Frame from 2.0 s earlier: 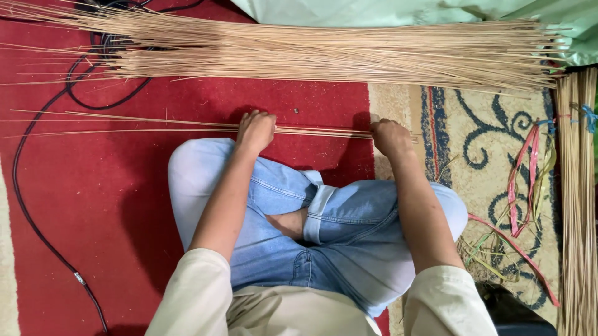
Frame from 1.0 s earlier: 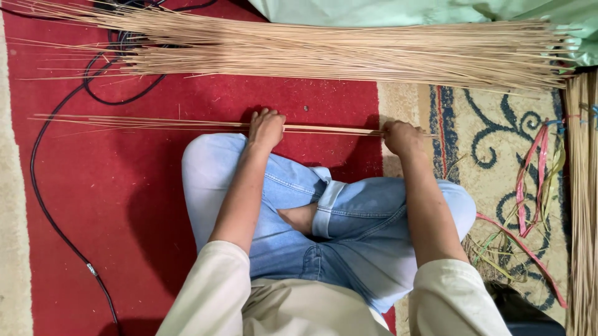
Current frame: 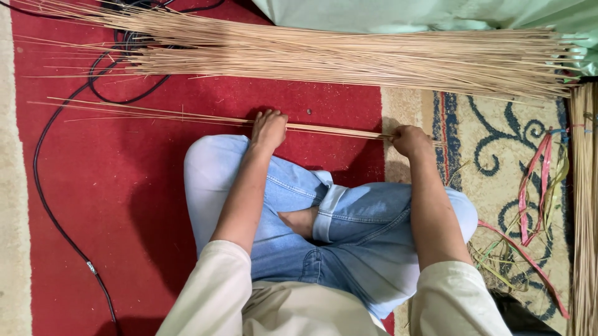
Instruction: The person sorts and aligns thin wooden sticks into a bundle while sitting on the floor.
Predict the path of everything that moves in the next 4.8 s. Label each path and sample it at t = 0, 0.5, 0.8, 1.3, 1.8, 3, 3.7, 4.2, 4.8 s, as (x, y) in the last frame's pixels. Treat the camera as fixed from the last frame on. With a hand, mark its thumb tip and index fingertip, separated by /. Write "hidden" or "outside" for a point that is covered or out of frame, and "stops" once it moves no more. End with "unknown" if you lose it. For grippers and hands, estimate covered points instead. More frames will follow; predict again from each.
small bunch of thin wooden sticks: (241, 121) (240, 123) (240, 123) (243, 123) (242, 124) (249, 128) (214, 138) (221, 134) (213, 130)
left hand: (284, 128)/(286, 121) (284, 127)/(287, 120) (282, 128)/(286, 127) (282, 128)/(285, 126) (282, 127)/(284, 126) (284, 133)/(284, 128) (266, 144)/(247, 142) (270, 139)/(254, 137) (271, 138)/(257, 136)
right hand: (393, 140)/(391, 137) (392, 137)/(391, 134) (388, 139)/(388, 136) (388, 140)/(388, 137) (386, 139)/(385, 136) (390, 140)/(394, 138) (408, 160)/(415, 141) (461, 135)/(432, 125) (408, 143)/(398, 145)

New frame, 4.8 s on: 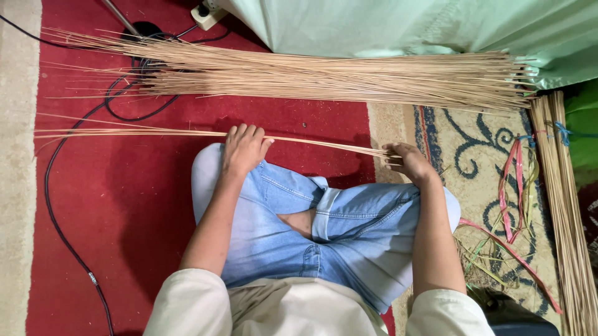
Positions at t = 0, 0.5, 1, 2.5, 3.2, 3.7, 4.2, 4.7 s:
right hand: (394, 143)/(385, 146) (392, 142)/(392, 139) (397, 148)/(389, 146) (406, 143)/(403, 133) (398, 137)/(388, 134) (388, 145)/(385, 146) (396, 142)/(390, 138) (383, 146)/(381, 152)

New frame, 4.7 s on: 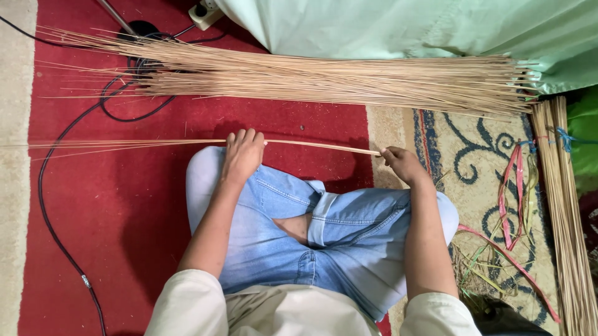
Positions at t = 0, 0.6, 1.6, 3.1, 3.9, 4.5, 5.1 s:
small bunch of thin wooden sticks: (206, 141) (212, 138) (212, 140) (219, 146) (218, 143) (227, 143) (244, 138)
left hand: (263, 144)/(257, 145) (268, 145)/(259, 148) (276, 148)/(273, 145) (280, 151)/(272, 153) (279, 147)/(270, 149) (300, 146)/(294, 145) (289, 139)/(285, 139)
right hand: (382, 151)/(380, 157) (406, 133)/(397, 134) (393, 145)/(392, 147) (399, 138)/(399, 139) (384, 145)/(382, 158) (378, 152)/(385, 156) (377, 150)/(381, 152)

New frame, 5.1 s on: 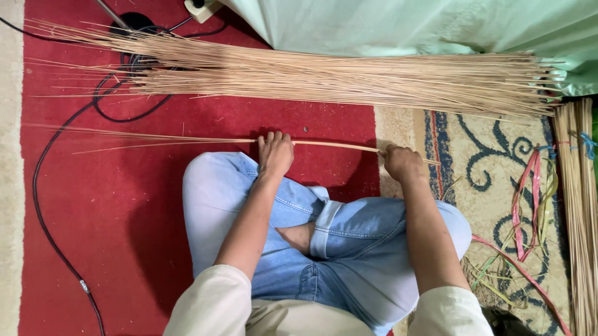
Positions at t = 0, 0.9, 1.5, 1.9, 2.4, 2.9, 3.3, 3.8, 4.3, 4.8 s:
small bunch of thin wooden sticks: (243, 141) (252, 142) (257, 143) (255, 145) (254, 145) (255, 146) (261, 147) stops
single thin wooden stick: hidden hidden hidden hidden hidden hidden hidden hidden (359, 119) (344, 128)
left hand: (291, 143)/(287, 142) (285, 149)/(287, 144) (287, 149)/(287, 142) (287, 150)/(287, 141) (287, 153)/(287, 141) (291, 157)/(290, 142) (305, 137)/(302, 116) (304, 133)/(303, 106) (297, 127)/(298, 118) (314, 131)/(314, 127)
right hand: (384, 154)/(387, 155) (380, 162)/(384, 161) (384, 164)/(384, 161) (382, 164)/(385, 159) (380, 165)/(385, 159) (377, 165)/(382, 159) (372, 144)/(379, 130) (367, 134)/(376, 109) (370, 137)/(376, 116) (425, 122)/(423, 125)

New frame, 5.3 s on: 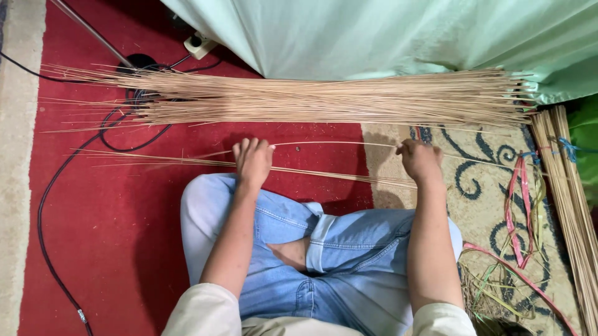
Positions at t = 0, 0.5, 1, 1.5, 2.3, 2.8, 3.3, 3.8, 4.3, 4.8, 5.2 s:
single thin wooden stick: (332, 142) (277, 163) (228, 195) (206, 212) (309, 210) (424, 222) (351, 204) (271, 204) (223, 197) (254, 185) (234, 192)
left hand: (273, 146)/(265, 150) (260, 166)/(254, 165) (263, 192)/(255, 196) (247, 206)/(238, 213) (264, 211)/(254, 218) (287, 218)/(281, 219) (226, 203)/(224, 211) (269, 206)/(262, 208) (272, 192)/(269, 194) (266, 183)/(270, 173) (275, 191)/(278, 184)
right hand: (399, 146)/(399, 151) (373, 166)/(378, 174) (364, 190)/(368, 191) (343, 208)/(348, 203) (358, 215)/(358, 212) (357, 218)/(358, 219) (385, 214)/(391, 214) (360, 202)/(362, 201) (355, 198)/(355, 179) (375, 188)/(371, 180) (369, 190)/(366, 177)

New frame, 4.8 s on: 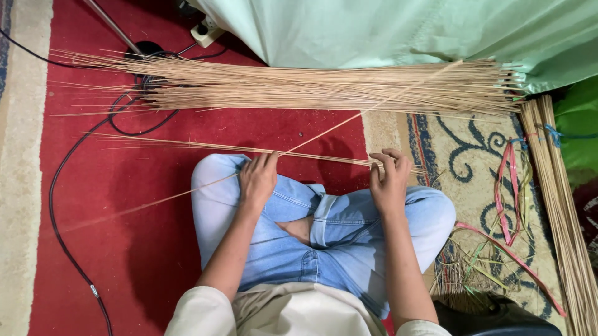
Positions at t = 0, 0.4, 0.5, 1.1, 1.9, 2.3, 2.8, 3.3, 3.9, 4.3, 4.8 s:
single thin wooden stick: (262, 163) (242, 171) (288, 163) (228, 177) (236, 165) (307, 158) (288, 175) (267, 185) (261, 181) (268, 189) (270, 188)
left hand: (273, 162)/(277, 152) (280, 171)/(284, 164) (283, 168)/(286, 160) (277, 168)/(284, 156) (274, 167)/(274, 162) (270, 163)/(265, 164) (259, 178)/(255, 182) (278, 183)/(270, 190) (246, 181)/(241, 185) (266, 186)/(261, 195) (259, 187)/(247, 191)
right hand: (376, 165)/(373, 156) (371, 167)/(368, 154) (369, 169)/(367, 154) (372, 166)/(372, 151) (371, 157)/(375, 162) (399, 177)/(406, 178) (378, 188)/(384, 190) (361, 192)/(364, 194) (386, 194)/(389, 194) (373, 198)/(371, 197) (387, 199)/(383, 197)

